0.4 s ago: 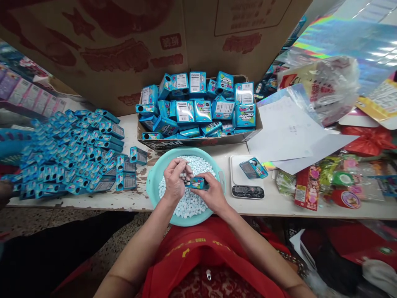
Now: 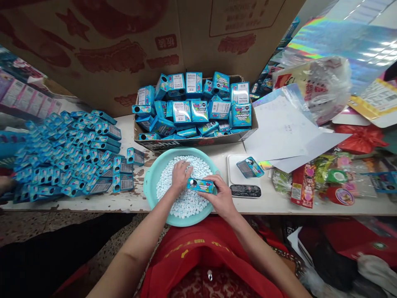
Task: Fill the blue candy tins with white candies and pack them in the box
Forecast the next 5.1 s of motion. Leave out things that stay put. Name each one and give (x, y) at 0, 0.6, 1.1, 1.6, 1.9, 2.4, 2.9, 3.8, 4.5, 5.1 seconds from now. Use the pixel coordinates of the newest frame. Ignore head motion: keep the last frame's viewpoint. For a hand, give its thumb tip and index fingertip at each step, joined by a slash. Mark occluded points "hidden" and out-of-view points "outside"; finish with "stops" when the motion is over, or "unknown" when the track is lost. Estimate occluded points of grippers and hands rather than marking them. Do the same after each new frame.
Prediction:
blue candy tin: (201, 186) (196, 186) (190, 184) (190, 186) (192, 184) (194, 181) (201, 179) (280, 194) (257, 166) (254, 166)
blue candy tin: (250, 168) (250, 168) (250, 168) (250, 168) (250, 168) (250, 168) (250, 168) (253, 165) (238, 170) (211, 185)
left hand: (192, 167)/(192, 166) (175, 167)/(175, 172) (173, 163)/(172, 169) (175, 159)/(177, 171) (173, 157)/(179, 167) (175, 156)/(181, 172) (182, 160)/(184, 160) (247, 162)/(247, 153) (239, 174)/(239, 164) (207, 185)/(204, 177)
right hand: (199, 192)/(204, 181) (194, 189)/(198, 181) (187, 190)/(190, 182) (186, 190)/(189, 181) (188, 188)/(191, 178) (191, 184)/(193, 177) (198, 184)/(203, 176) (277, 198)/(286, 193) (256, 168)/(265, 163) (210, 192)/(212, 179)

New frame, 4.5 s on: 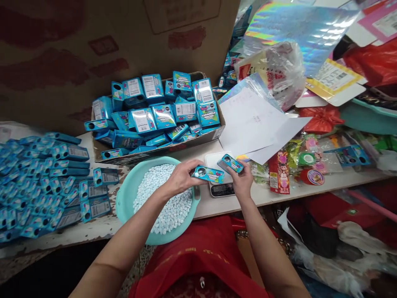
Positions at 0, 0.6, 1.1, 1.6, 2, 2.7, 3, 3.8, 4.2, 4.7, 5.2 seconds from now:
blue candy tin: (231, 165) (227, 166) (227, 166) (227, 166) (227, 166) (232, 164) (232, 163) (166, 178) (98, 232) (89, 193) (65, 174)
blue candy tin: (209, 175) (183, 197) (176, 203) (180, 201) (208, 200) (251, 196) (251, 196) (223, 187) (187, 194) (166, 203) (155, 200)
left hand: (207, 182)/(207, 170) (174, 201)/(173, 191) (165, 198)/(166, 200) (150, 182)/(152, 189) (180, 176)/(176, 180) (232, 162)/(229, 156) (230, 152)/(225, 156) (160, 188)/(163, 184) (83, 246)/(84, 247) (78, 203)/(79, 203) (69, 172)/(73, 174)
right hand: (229, 167)/(238, 160) (180, 206)/(181, 192) (171, 213)/(176, 200) (175, 211)/(180, 198) (205, 208)/(210, 197) (251, 201)/(256, 195) (251, 200)/(256, 194) (221, 192)/(227, 183) (181, 202)/(189, 188) (159, 210)/(168, 195) (151, 208)/(157, 196)

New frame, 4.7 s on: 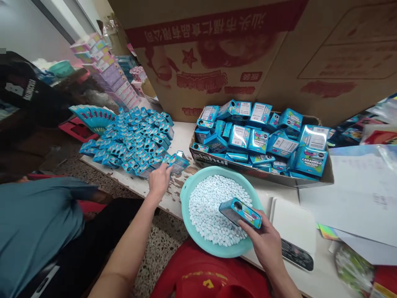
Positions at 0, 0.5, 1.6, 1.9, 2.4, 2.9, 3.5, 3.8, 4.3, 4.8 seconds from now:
blue candy tin: (177, 163) (169, 142) (172, 142) stops
blue candy tin: (241, 214) (233, 205) (235, 203) (238, 200) (292, 219) (305, 220) stops
blue candy tin: (215, 143) (215, 143) (215, 143) (215, 143) (215, 143) (220, 144) (264, 220) (253, 223) (236, 216) (234, 213)
left hand: (170, 166)/(167, 166) (172, 141)/(171, 144) (238, 176)/(236, 188) (239, 170)/(234, 179) (222, 155)/(224, 149) (224, 153)/(219, 142) (219, 190)/(212, 184) (230, 190)/(224, 192) (234, 185)/(229, 187) (235, 184)/(231, 190)
right hand: (240, 218)/(245, 209) (232, 210)/(237, 203) (234, 208)/(238, 199) (238, 207)/(242, 198) (291, 223)/(297, 217) (314, 231)/(356, 240) (267, 225)/(273, 215) (259, 223)/(263, 216) (234, 218)/(240, 209) (230, 215)/(235, 206)

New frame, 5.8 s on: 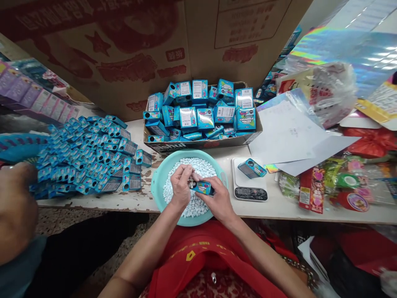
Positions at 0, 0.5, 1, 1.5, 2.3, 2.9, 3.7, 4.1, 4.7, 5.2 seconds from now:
blue candy tin: (252, 169) (252, 169) (252, 169) (252, 169) (252, 169) (252, 169) (252, 169) (253, 164) (142, 170) (145, 169)
blue candy tin: (201, 188) (208, 185) (206, 184) (199, 186) (200, 182) (199, 183) (243, 193) (269, 191) (236, 178) (207, 180)
left hand: (192, 165)/(195, 170) (194, 162)/(194, 163) (186, 170)/(186, 176) (182, 161)/(183, 167) (186, 159)/(188, 169) (193, 159)/(191, 169) (210, 163)/(208, 171) (245, 163)/(248, 164) (140, 176)/(140, 176) (194, 183)/(193, 182)
right hand: (198, 190)/(199, 179) (205, 190)/(208, 180) (202, 188)/(205, 179) (193, 189)/(194, 178) (194, 188)/(197, 177) (193, 188)/(196, 175) (240, 198)/(245, 187) (265, 193)/(272, 186) (232, 180)/(238, 172) (202, 184)/(206, 175)

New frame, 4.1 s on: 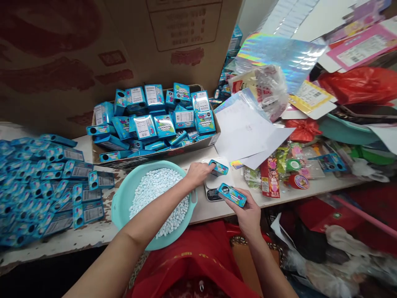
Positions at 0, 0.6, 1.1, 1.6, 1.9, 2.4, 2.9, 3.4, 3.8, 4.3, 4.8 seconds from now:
blue candy tin: (218, 168) (95, 201) (102, 197) stops
blue candy tin: (232, 195) (200, 190) (171, 199) (164, 204) (162, 205) (165, 204) (215, 175) (219, 171) stops
blue candy tin: (145, 127) (145, 127) (145, 127) (145, 127) (145, 127) (145, 127) (146, 128) (151, 159) (163, 209) (176, 198) (160, 204)
left hand: (210, 169)/(213, 169) (93, 209)/(94, 209) (164, 200)/(163, 199) (130, 188)/(136, 193) (129, 186)/(136, 194) (125, 185)/(136, 195) (146, 133)/(133, 130) (154, 168)/(142, 161) (156, 184)/(157, 179) (162, 193)/(160, 198) (135, 187)/(138, 190)
right hand: (228, 199)/(234, 189) (194, 194)/(200, 183) (163, 206)/(168, 193) (158, 211)/(159, 199) (156, 211)/(155, 200) (158, 211)/(161, 197) (209, 177)/(217, 169) (188, 187)/(206, 167) (158, 216)/(166, 204) (169, 203)/(176, 192) (155, 209)/(156, 199)

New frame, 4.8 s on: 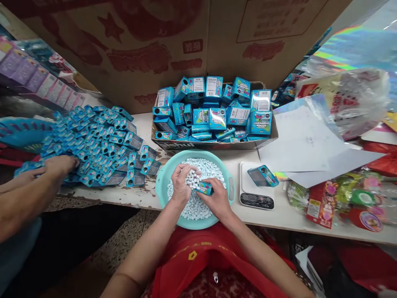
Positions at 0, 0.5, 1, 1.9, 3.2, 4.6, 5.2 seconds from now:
blue candy tin: (203, 188) (208, 186) (212, 188) (214, 187) (204, 188) (209, 187) (216, 192)
left hand: (191, 166)/(191, 169) (197, 165)/(194, 167) (201, 168)/(200, 172) (188, 158)/(192, 164) (194, 164)/(193, 170) (202, 161)/(199, 168) (191, 161)/(190, 166)
right hand: (199, 191)/(201, 183) (201, 191)/(204, 182) (205, 190)/(208, 181) (208, 192)/(212, 182) (198, 191)/(202, 182) (201, 192)/(206, 182) (207, 198)/(213, 187)

